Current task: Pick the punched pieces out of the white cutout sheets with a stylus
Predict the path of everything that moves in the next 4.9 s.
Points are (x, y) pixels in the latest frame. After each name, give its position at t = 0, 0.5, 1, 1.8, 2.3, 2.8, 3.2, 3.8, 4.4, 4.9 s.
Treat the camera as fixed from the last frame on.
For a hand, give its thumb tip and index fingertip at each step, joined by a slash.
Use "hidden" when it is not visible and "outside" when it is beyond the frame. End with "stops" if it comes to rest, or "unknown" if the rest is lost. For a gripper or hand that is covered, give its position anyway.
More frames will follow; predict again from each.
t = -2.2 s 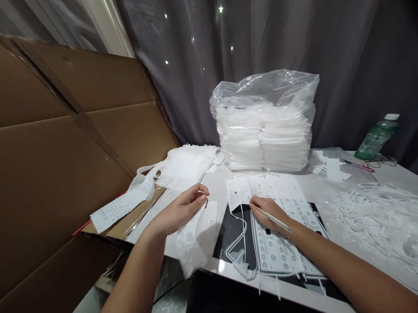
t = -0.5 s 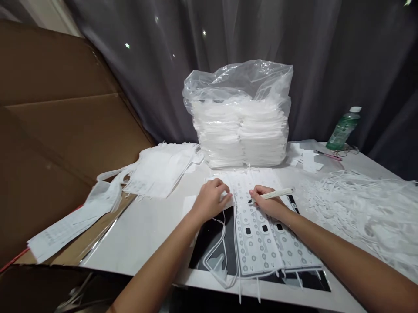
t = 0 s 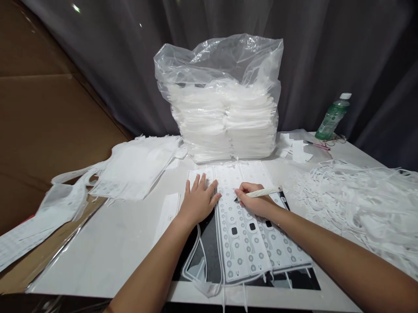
white stylus: (260, 193) (258, 193) (259, 201) (258, 223) (270, 203) (274, 182) (280, 190) (279, 209) (281, 184) (271, 182)
white punched strip: (235, 238) (235, 238) (235, 238) (163, 237) (162, 234) (171, 217) stops
left hand: (220, 194)/(219, 184) (229, 198)/(234, 201) (226, 199)/(228, 205) (173, 196)/(175, 198) (174, 194)/(176, 194) (241, 194)/(238, 183) (237, 197)/(232, 179) (227, 187)/(219, 174) (240, 194)/(243, 197) (240, 194)/(242, 200)
right hand: (236, 190)/(241, 199) (236, 191)/(241, 200) (237, 194)/(244, 202) (233, 205)/(235, 210) (243, 189)/(244, 200) (251, 182)/(255, 193) (253, 176)/(253, 187) (260, 203)/(263, 204) (277, 176)/(280, 176) (250, 181)/(257, 192)

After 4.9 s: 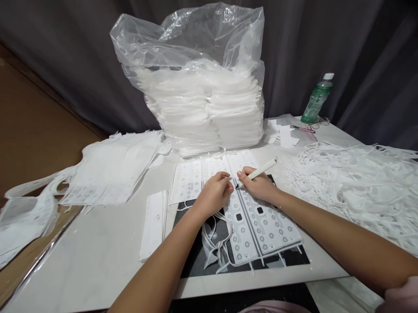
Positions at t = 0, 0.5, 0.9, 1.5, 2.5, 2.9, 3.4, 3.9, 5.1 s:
white stylus: (259, 171) (258, 174) (256, 178) (254, 210) (274, 173) (274, 168) (274, 166) (271, 166) (262, 199)
patterned white cutout sheet: (232, 202) (232, 202) (232, 202) (230, 193) (230, 188) stops
white punched strip: (240, 224) (240, 224) (240, 224) (224, 201) (152, 232) (151, 223) stops
white punched strip: (263, 218) (263, 218) (263, 218) (263, 218) (263, 218) (263, 218) (263, 218) (263, 218) (6, 291)
left hand: (229, 187)/(231, 192) (230, 188)/(233, 192) (232, 188)/(233, 192) (197, 168)/(194, 172) (155, 190)/(159, 189) (242, 176)/(234, 167) (227, 180)/(220, 168) (248, 183)/(250, 183) (47, 200)/(42, 199)
right hand: (238, 172)/(246, 182) (237, 174)/(246, 184) (236, 178)/(245, 185) (235, 193)/(236, 195) (246, 169)/(246, 182) (254, 167)/(256, 180) (255, 164)/(257, 177) (253, 165)/(255, 178) (245, 185)/(250, 190)

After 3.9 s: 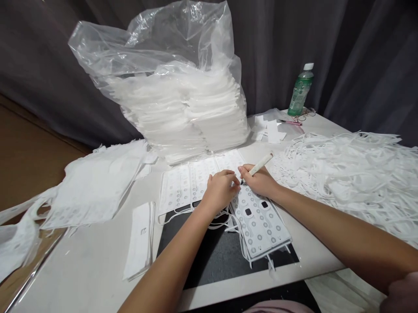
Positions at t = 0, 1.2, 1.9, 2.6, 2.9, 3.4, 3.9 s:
white stylus: (258, 166) (252, 201) (284, 167) (279, 167) stops
white punched strip: (251, 220) outside (142, 238) stops
left hand: (237, 186)/(239, 186) outside (179, 189)/(182, 187) unknown
right hand: (239, 168)/(244, 180) (233, 189)/(240, 193) (255, 168)/(266, 174) (254, 174)/(265, 178) stops

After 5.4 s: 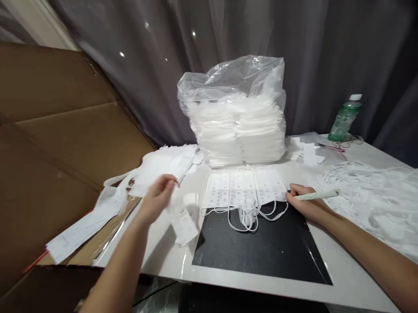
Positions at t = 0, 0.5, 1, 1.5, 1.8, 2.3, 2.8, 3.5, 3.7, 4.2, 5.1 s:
white stylus: (315, 196) (314, 200) (325, 199) (305, 179) (320, 173) (350, 143) outside outside outside outside (376, 115)
white punched strip: (181, 216) (188, 223) (186, 214) stops
left hand: (174, 181)/(174, 183) (196, 190)/(198, 191) unknown
right hand: (288, 195)/(299, 199) (284, 196)/(296, 203) (284, 191)/(296, 199) (272, 171)/(274, 180) (293, 154)/(291, 164) (411, 114)/(410, 124) outside/(404, 74) outside outside/(417, 66) outside (359, 82)/(355, 86)

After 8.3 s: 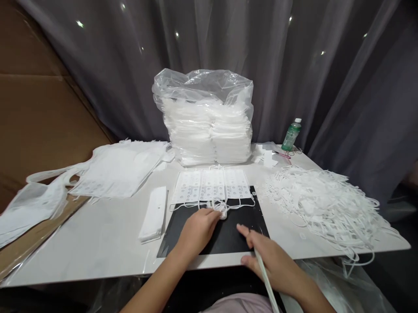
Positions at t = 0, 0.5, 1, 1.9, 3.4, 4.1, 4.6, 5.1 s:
white stylus: (265, 278) (257, 266) (279, 256) (213, 230) (230, 223) (233, 225) (232, 234) (232, 247)
patterned white cutout sheet: (213, 189) (213, 193) (216, 198) (220, 208) stops
left hand: (217, 216)/(222, 213) (201, 228)/(205, 213) (187, 237)/(194, 238) (179, 261)/(181, 245) (172, 252)/(183, 248) (174, 241)/(181, 241) (183, 241)/(191, 236) (171, 240)/(181, 236)
right hand: (252, 247)/(247, 235) (243, 237)/(238, 228) (259, 230)/(268, 237) (183, 246)/(192, 243) (202, 222)/(205, 227) (207, 232)/(210, 233) (205, 228)/(202, 226) (204, 229)/(202, 229)

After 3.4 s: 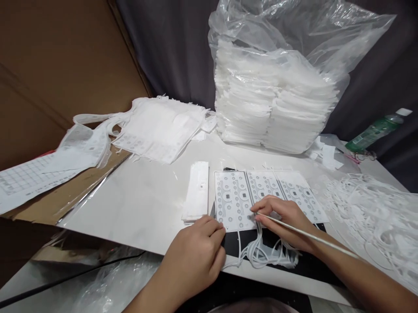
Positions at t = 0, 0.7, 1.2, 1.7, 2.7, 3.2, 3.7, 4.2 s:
white stylus: (306, 235) (300, 232) (301, 246) (296, 260) (298, 235) (300, 286) (319, 232) (320, 232)
left hand: (220, 241)/(229, 237) (219, 225)/(227, 229) (227, 227)/(233, 222) (216, 224)/(225, 222) (243, 218)/(244, 199) (240, 217)/(244, 200) (249, 222)/(262, 217) (261, 233)/(267, 220)
right hand: (257, 216)/(260, 223) (257, 226)/(263, 230) (258, 222)/(254, 219) (254, 221)/(248, 219) (254, 230)/(263, 232) (261, 229)/(255, 236) (276, 226)/(279, 229) (277, 224)/(282, 228)

